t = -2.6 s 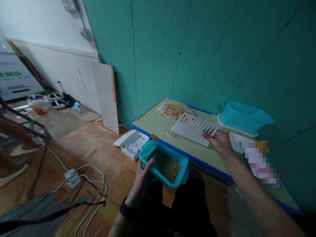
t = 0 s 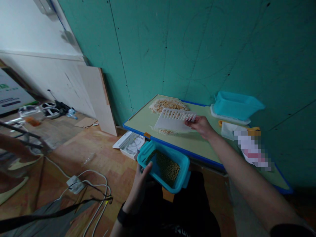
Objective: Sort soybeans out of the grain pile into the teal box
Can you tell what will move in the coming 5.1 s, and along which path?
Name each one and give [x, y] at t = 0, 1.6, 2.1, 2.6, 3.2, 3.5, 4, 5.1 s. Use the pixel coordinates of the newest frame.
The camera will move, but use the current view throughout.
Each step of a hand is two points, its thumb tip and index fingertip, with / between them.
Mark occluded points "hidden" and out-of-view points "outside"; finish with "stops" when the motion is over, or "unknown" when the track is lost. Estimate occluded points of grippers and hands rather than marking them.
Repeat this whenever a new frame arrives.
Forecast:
teal box with soybeans: [164, 166] [165, 165] [165, 164] [169, 167] stops
white slotted plastic scraper: [175, 120] [168, 123] [168, 124] [169, 125] [172, 126] [174, 124] [173, 128] [172, 129]
left hand: [151, 160]/[146, 155] [152, 161]/[147, 153] [153, 161]/[148, 154] [156, 162]/[151, 154] [156, 162]/[153, 152] [157, 163]/[154, 153] [157, 163]/[154, 152] [156, 161]/[152, 150]
right hand: [181, 122]/[183, 120] [175, 124]/[177, 123] [175, 125]/[175, 124] [176, 128]/[176, 126] [180, 128]/[180, 127] [181, 126]/[182, 126] [180, 130]/[180, 128] [180, 131]/[180, 129]

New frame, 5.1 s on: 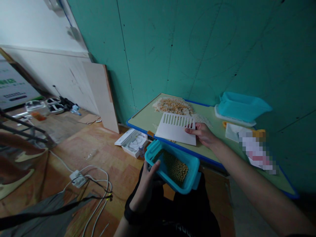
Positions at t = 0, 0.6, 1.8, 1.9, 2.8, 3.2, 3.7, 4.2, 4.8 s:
teal box with soybeans: [173, 166] [174, 166] [174, 166] [174, 166] [171, 167] [170, 166] [162, 160] stops
white slotted plastic scraper: [176, 128] [176, 130] [210, 144] [210, 146] [174, 150] [197, 146] [187, 126] [181, 126] [173, 149]
left hand: [159, 159]/[155, 148] [160, 159]/[155, 149] [160, 159]/[156, 151] [160, 159]/[156, 151] [158, 159]/[156, 152] [157, 159]/[156, 153] [149, 153]/[145, 151] stops
right hand: [184, 131]/[184, 129] [183, 132]/[184, 130] [217, 149]/[218, 150] [217, 153]/[217, 154] [195, 161]/[178, 150] [214, 155]/[201, 148] [192, 130]/[193, 135] [184, 127]/[187, 131] [196, 160]/[180, 149]

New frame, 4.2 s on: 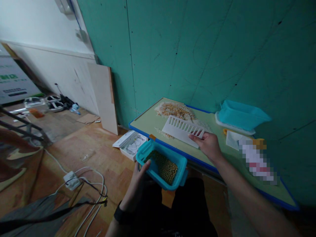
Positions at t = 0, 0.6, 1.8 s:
white slotted plastic scraper: [183, 131] [176, 154] [186, 126]
right hand: [187, 133]/[189, 137] [198, 166]/[183, 154] [190, 128]/[194, 127]

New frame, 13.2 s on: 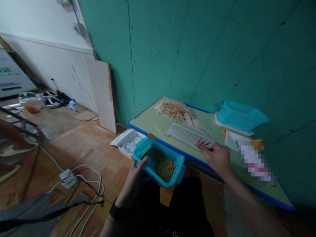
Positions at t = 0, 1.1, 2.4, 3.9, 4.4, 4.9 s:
teal box with soybeans: [159, 162] [161, 163] [158, 161] hidden [158, 170] [156, 174]
white slotted plastic scraper: [190, 138] [189, 142] [183, 140] [158, 131] [186, 131] [200, 149]
right hand: [196, 142]/[196, 144] [193, 146]/[194, 148] [187, 144]/[187, 146] [170, 139]/[163, 135] [199, 141]/[189, 136] [218, 159]/[204, 147]

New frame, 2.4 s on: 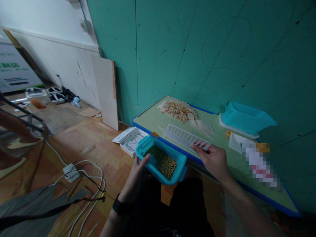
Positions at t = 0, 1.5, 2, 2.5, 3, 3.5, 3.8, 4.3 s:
teal box with soybeans: [161, 160] hidden [160, 168] [158, 173] [156, 178] [159, 181] [160, 184] [160, 183]
white slotted plastic scraper: [187, 140] [162, 130] [189, 131] [203, 149] [204, 131] [207, 125] [193, 125] [185, 126]
right hand: [192, 144]/[191, 146] [173, 139]/[166, 135] [202, 142]/[193, 136] [222, 161]/[208, 148] [214, 138]/[207, 134] [211, 129]/[214, 129] [201, 129]/[197, 126] [196, 132]/[188, 127]

